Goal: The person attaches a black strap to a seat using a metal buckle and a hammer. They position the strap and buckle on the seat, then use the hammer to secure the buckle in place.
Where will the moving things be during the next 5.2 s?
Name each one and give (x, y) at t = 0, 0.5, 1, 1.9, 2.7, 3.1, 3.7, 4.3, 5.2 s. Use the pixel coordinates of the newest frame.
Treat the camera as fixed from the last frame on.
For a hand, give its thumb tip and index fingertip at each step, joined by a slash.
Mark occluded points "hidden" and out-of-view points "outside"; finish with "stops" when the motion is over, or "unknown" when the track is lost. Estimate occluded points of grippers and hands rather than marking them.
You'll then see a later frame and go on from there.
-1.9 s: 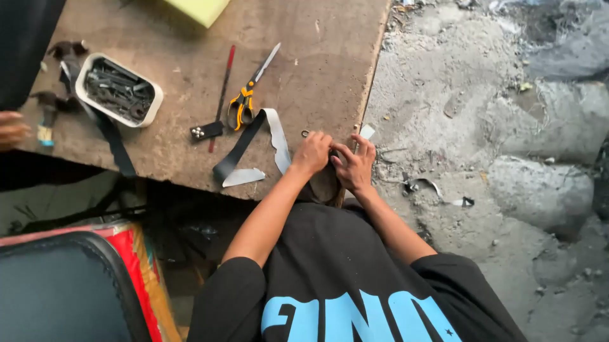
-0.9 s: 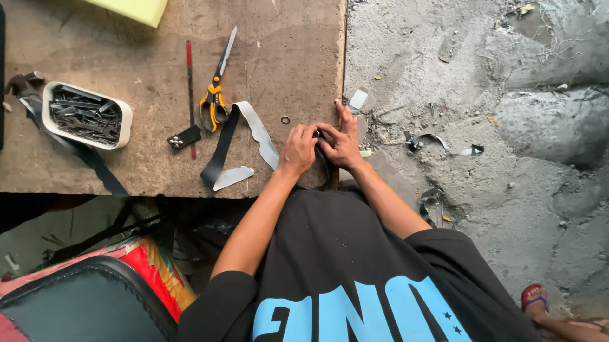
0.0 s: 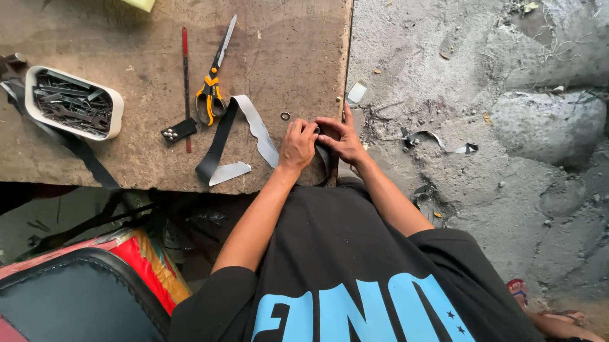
black strap: (326, 165) (326, 166) (324, 168) (325, 165) (326, 164) (325, 168) (324, 168) (327, 167) (317, 178)
claw hammer: (10, 70) (10, 70) (10, 70) (10, 70) (10, 70) (10, 70) (10, 70) (10, 70) outside
left hand: (317, 134)/(315, 127) (276, 126)/(271, 112) (278, 136)/(277, 129) (315, 134)/(312, 127) (314, 136)/(313, 128) (202, 133)/(189, 114) (206, 117)/(195, 104) (103, 161)/(97, 157) outside
right hand: (318, 139)/(319, 119) (317, 133)/(318, 118) (317, 135)/(316, 120) (316, 138)/(317, 118) (315, 134)/(317, 118) (315, 132)/(319, 115) (314, 130)/(336, 95) (323, 126)/(330, 103) (317, 131)/(340, 106)

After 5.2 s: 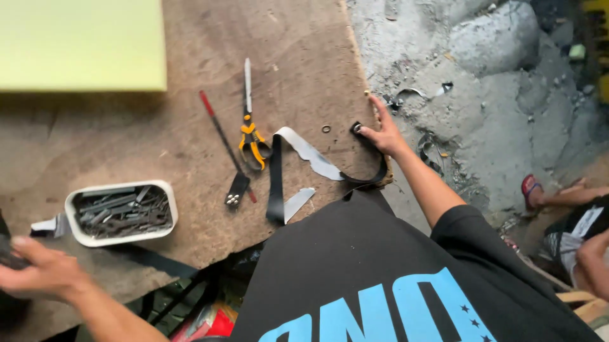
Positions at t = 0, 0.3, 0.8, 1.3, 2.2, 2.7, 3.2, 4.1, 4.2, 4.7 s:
black strap: (380, 169) (380, 168) (383, 171) (384, 168) (379, 163) (373, 175) (369, 176) (375, 175) (376, 174) (372, 170)
claw hammer: (11, 255) (275, 177) (339, 152) (340, 148) (345, 138) (324, 144) (324, 144) (327, 139) (332, 141) (355, 146)
small black patch with metal studs: (237, 191) (237, 191) (237, 191) (237, 191) (237, 191) (237, 187) (282, 154) (314, 166) stops
left hand: (14, 244)/(20, 256) (284, 177)/(281, 179) (352, 154)/(344, 153) (352, 151)/(340, 152) (351, 143)/(339, 149) (234, 191)/(215, 194) (289, 149)/(279, 149) (334, 155)/(322, 145) (341, 153)/(328, 143) (365, 151)/(360, 139)
right hand: (360, 128)/(370, 97) (358, 128)/(371, 93) (358, 130)/(372, 95) (361, 126)/(375, 92) (363, 133)/(370, 96) (356, 130)/(361, 115) (358, 137)/(361, 119) (358, 133)/(361, 110) stops

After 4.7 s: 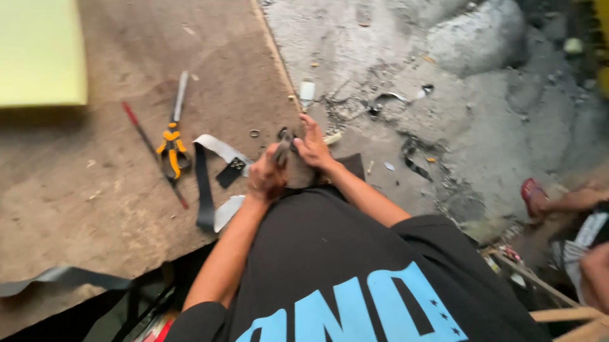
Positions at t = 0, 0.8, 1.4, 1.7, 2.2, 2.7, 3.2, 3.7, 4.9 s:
black strap: (314, 177) (301, 178) (298, 175) (297, 171) (314, 162) (307, 173) (307, 171) (303, 165) (279, 177)
claw hammer: (281, 152) (282, 144) (206, 148) stops
metal ring washer: (254, 133) (254, 133) (254, 133) (260, 135) (287, 139) (294, 143) (297, 143) hidden hidden
left hand: (287, 157)/(282, 145) (287, 149)/(277, 145) (234, 143)/(236, 144) (255, 136)/(255, 138) (286, 141)/(286, 135) (292, 144)/(290, 141) (294, 147)/(292, 141) (304, 148)/(304, 148) (220, 163)/(196, 158)
right hand: (296, 140)/(300, 115) (293, 155)/(293, 128) (291, 144)/(292, 139) (291, 139)/(290, 135) (304, 135)/(303, 131) (295, 144)/(295, 140) (297, 147)/(301, 137) (309, 148)/(314, 146) (309, 154)/(310, 161)

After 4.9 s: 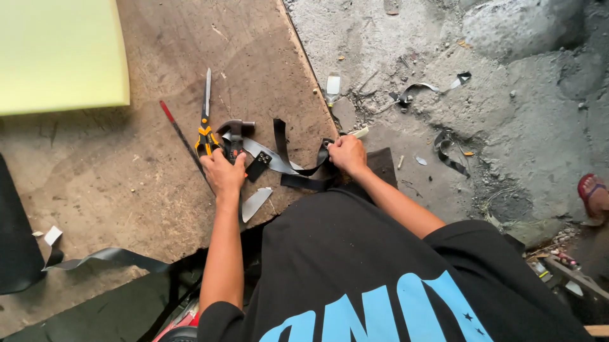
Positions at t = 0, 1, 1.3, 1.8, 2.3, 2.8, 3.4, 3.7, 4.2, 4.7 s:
black strap: (300, 169) (317, 156) (316, 157) (318, 157) (315, 159) (324, 90) (322, 96) (323, 90) (325, 92) (331, 96)
claw hammer: (233, 143) (302, 150) (309, 153) (309, 155) (273, 157) (288, 149) (290, 145) (297, 147) (305, 152) (301, 154)
left hand: (243, 156)/(221, 152) (311, 157)/(299, 146) (313, 157)/(305, 145) (314, 156)/(309, 142) (280, 164)/(268, 149) (295, 156)/(291, 145) (298, 154)/(293, 145) (304, 155)/(293, 141) (312, 158)/(305, 141) (305, 168)/(293, 147)
right hand: (330, 146)/(330, 152) (328, 146)/(328, 153) (328, 147)/(327, 154) (326, 145)/(327, 153) (329, 145)/(328, 139) (329, 129)/(334, 128) (326, 138)/(329, 142) (326, 137)/(329, 142) (325, 139)/(327, 142) (320, 141)/(317, 131)

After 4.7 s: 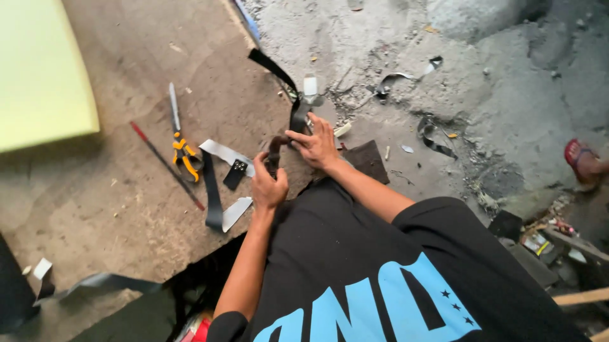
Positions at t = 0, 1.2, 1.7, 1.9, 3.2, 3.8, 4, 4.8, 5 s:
black strap: (295, 95) (300, 106) (300, 107) (300, 107) (284, 138) (290, 138) (296, 134) stops
claw hammer: (273, 156) (297, 107) (281, 124) (276, 131) (222, 147) (249, 151) (256, 154) (236, 163) (229, 189)
left hand: (280, 169)/(265, 150) (286, 150)/(282, 132) (282, 152)/(275, 138) (282, 154)/(277, 142) (266, 164)/(267, 157) (284, 159)/(271, 151) (285, 160)/(272, 152) (276, 156)/(264, 147) (276, 174)/(264, 168)
right hand: (292, 141)/(288, 132) (291, 148)/(289, 120) (293, 149)/(289, 119) (292, 149)/(287, 119) (283, 144)/(279, 132) (287, 145)/(279, 132) (296, 137)/(294, 115) (298, 137)/(296, 127) (296, 140)/(295, 126)

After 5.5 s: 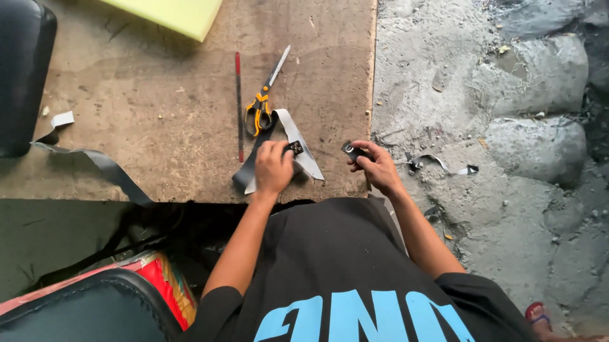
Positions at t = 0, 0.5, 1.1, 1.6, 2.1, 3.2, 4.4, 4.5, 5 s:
black strap: (360, 154) (341, 179) (332, 162) (318, 171) (324, 173) (321, 180) (320, 180) (321, 181) (330, 175)
small black patch with metal studs: (293, 149) (279, 152) (293, 148) (297, 149) (302, 156) hidden hidden hidden hidden
left hand: (290, 152)/(288, 143) (314, 152)/(316, 149) (294, 151)/(290, 145) (302, 154)/(296, 141) (306, 156)/(308, 143) (305, 158)/(304, 158) (307, 150)/(306, 147) (309, 148)/(306, 148) (317, 150)/(314, 148)
right hand: (358, 159)/(351, 143) (336, 168)/(330, 164) (316, 154)/(322, 139) (305, 144)/(302, 148) (310, 152)/(309, 151) (317, 153)/(317, 157) (314, 144)/(318, 149) (315, 143)/(319, 149) (320, 138)/(324, 146)

